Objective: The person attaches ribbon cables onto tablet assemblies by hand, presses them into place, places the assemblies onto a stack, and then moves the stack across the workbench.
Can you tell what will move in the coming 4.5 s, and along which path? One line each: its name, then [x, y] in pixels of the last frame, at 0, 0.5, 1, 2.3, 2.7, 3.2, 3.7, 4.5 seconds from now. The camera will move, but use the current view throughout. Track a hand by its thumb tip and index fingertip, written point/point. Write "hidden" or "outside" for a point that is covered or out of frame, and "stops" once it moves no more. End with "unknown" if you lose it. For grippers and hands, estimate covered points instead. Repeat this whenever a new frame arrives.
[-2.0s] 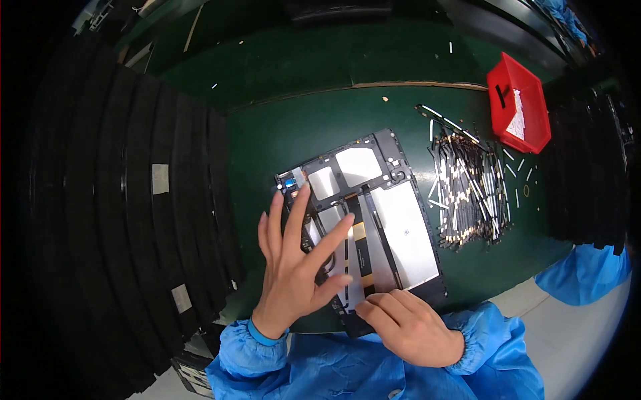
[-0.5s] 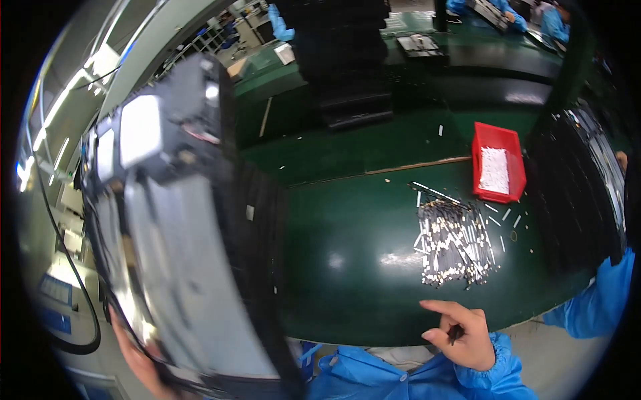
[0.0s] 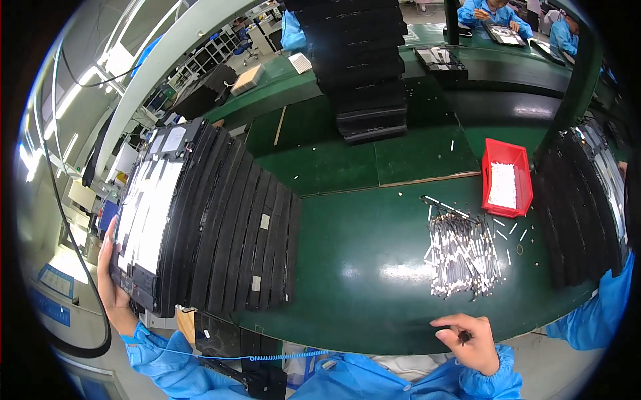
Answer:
tablet assembly: [152, 215] [157, 212] [158, 211] hidden hidden [166, 192] [166, 192] hidden
tablet assembly: [606, 180] [606, 180] [606, 180] [606, 180] [605, 188] [607, 208] [379, 275] [369, 281]
small black pry tool: [465, 337] [353, 342] [200, 303] [609, 296] [615, 273] [597, 315] [471, 344] hidden
left hand: [107, 241]/[114, 218] [119, 288]/[116, 250] [135, 317]/[114, 283] [504, 316]/[491, 262] [607, 237]/[561, 209] [592, 264]/[554, 207] [314, 335]/[337, 321] [331, 347]/[325, 314]
right hand: [436, 336]/[435, 323] [397, 347]/[381, 331] [182, 286]/[183, 224] unknown

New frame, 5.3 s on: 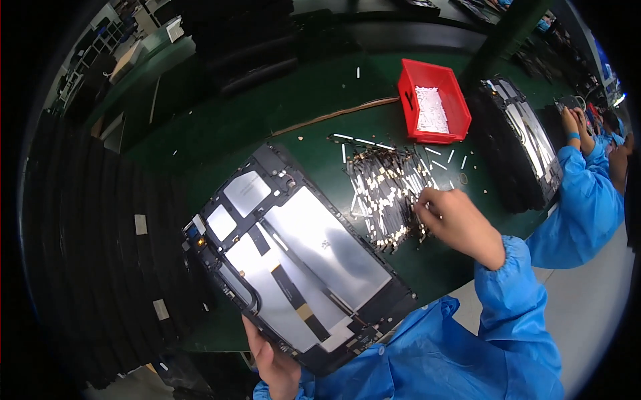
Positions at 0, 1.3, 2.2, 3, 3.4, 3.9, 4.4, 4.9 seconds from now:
tablet assembly: [298, 260] [287, 258] [297, 250] [298, 248] [299, 246] stops
black ribbon cable: hidden [282, 289] [366, 246] [331, 256] [310, 266] [286, 271] [306, 332] [326, 383]
small black pry tool: hidden [306, 350] [356, 310] [331, 324] [328, 333] [323, 335] [323, 352] [334, 368]
left hand: [257, 342]/[252, 306] [258, 345]/[237, 309] [274, 316]/[263, 288] [317, 342]/[290, 329] [319, 343]/[291, 329] [314, 343]/[289, 329] [314, 341]/[291, 328] [330, 370]/[320, 358]
right hand: [421, 210]/[425, 208] [313, 350]/[304, 340] [346, 320]/[347, 310] [335, 331]/[325, 317] [332, 337]/[321, 325] [329, 339]/[316, 327] [326, 353]/[314, 340] [329, 364]/[311, 356]

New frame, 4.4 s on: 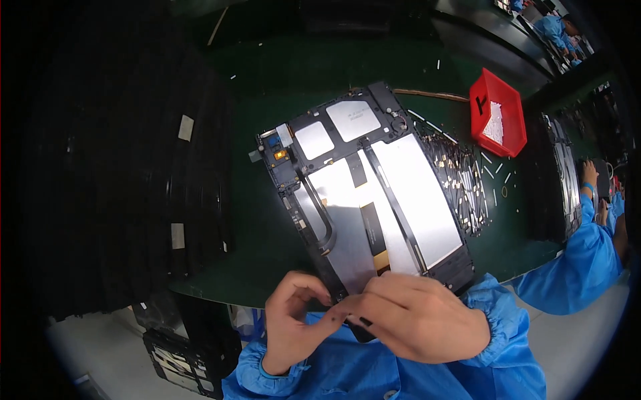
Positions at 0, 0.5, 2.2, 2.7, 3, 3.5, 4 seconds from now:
black ribbon cable: [348, 296] [347, 357] [325, 283] [356, 246] [356, 242] [355, 242] [351, 218]
small black pry tool: [365, 321] [372, 341] hidden hidden hidden hidden hidden
left hand: [346, 309]/[325, 290] [346, 344]/[338, 330] [348, 278]/[340, 267] [356, 244]/[355, 236] [356, 237]/[355, 233] [352, 237]/[354, 233] [350, 319]/[345, 243]
right hand: [366, 323]/[359, 305] [364, 336]/[354, 323] [388, 313]/[373, 295] [385, 317]/[367, 299] [387, 319]/[369, 301] [384, 317]/[368, 303] [372, 320]/[365, 297]

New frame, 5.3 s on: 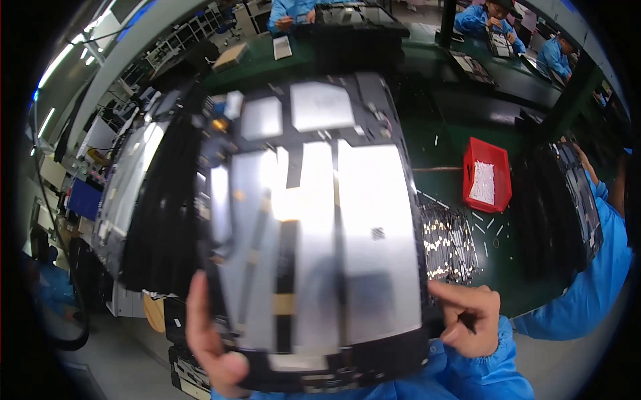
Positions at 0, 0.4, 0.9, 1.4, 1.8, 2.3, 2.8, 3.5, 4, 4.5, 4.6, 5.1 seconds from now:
tablet assembly: [311, 230] [116, 161] [112, 160] [116, 169] hidden hidden hidden hidden hidden hidden hidden hidden
black ribbon cable: hidden hidden hidden hidden hidden [458, 260] [410, 337] [414, 298] [416, 274] [356, 267] [357, 267] [371, 264]
small black pry tool: hidden hidden hidden hidden hidden hidden [443, 331] [415, 313] [387, 312] [347, 311] [349, 308] [356, 307]
left hand: [234, 359]/[196, 272] [61, 227]/[71, 196] [67, 202]/[78, 174] [75, 210]/[78, 185] [230, 382]/[196, 368] [372, 340]/[379, 333] [398, 356]/[400, 352] [323, 336]/[332, 319] [333, 355]/[332, 320] [323, 318]/[322, 314] [326, 318]/[322, 311] [337, 323]/[327, 310]
right hand: [429, 337]/[429, 275] [443, 313]/[437, 295] [447, 300]/[441, 295] [449, 287]/[438, 287] [461, 249]/[467, 240] [463, 247]/[467, 252] [407, 341]/[401, 326] [383, 315]/[380, 308] [365, 311]/[369, 304] [349, 315]/[354, 308] [352, 314]/[357, 304] [358, 314]/[357, 302]

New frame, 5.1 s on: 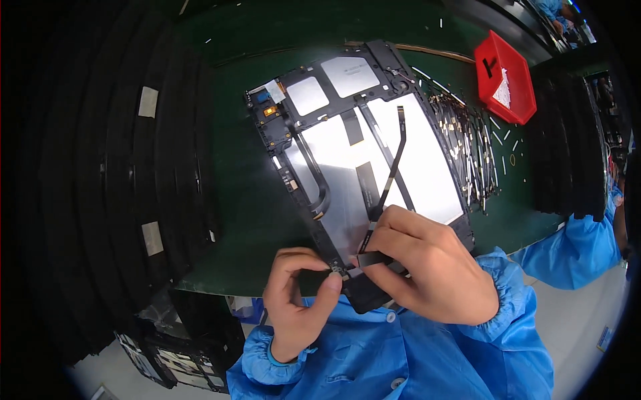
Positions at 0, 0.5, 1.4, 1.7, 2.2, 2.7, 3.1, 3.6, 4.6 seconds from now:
black ribbon cable: [389, 185] [380, 194] [331, 188] [319, 341] [345, 302] [356, 345] [336, 263] [312, 242] [349, 205]
small black pry tool: [372, 259] [367, 267] [359, 269] [352, 308] [407, 330] hidden hidden hidden hidden
left hand: [336, 279]/[320, 264] [338, 278]/[322, 265] [338, 274]/[321, 267] [333, 274]/[316, 262] [342, 314]/[332, 297] [355, 300]/[365, 288] [338, 252]/[326, 250] [337, 235]/[330, 229] [347, 203]/[347, 197]
right hand: [376, 270]/[373, 252] [373, 277]/[366, 259] [368, 277]/[360, 258] [360, 310]/[352, 294] [367, 319]/[353, 301] [544, 173]/[539, 161] [487, 190]/[478, 164] [381, 282]/[367, 263] [382, 289]/[361, 274]

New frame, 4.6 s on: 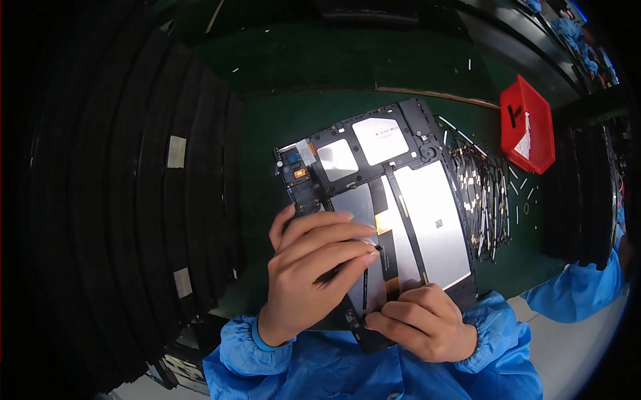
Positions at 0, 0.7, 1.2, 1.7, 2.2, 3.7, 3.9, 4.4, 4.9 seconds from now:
stack of tablet assemblies on black foam: [135, 205] [135, 205] [135, 205] [135, 205] [135, 205] [135, 205] [135, 205] [102, 161] [100, 176]
black ribbon cable: [368, 258] [366, 239] [364, 252] [360, 243] [298, 347] hidden hidden hidden hidden
left hand: [366, 258]/[366, 254] [362, 339]/[363, 274] [356, 260]/[360, 227] [358, 333]/[321, 280] outside/[162, 340] unknown
right hand: [388, 332]/[371, 320] [384, 329]/[381, 319] [375, 360]/[378, 308] [458, 256]/[485, 209] [578, 355]/[561, 300] outside/[235, 15] [274, 57]/[262, 76] [238, 75]/[235, 91] [230, 76]/[227, 91]

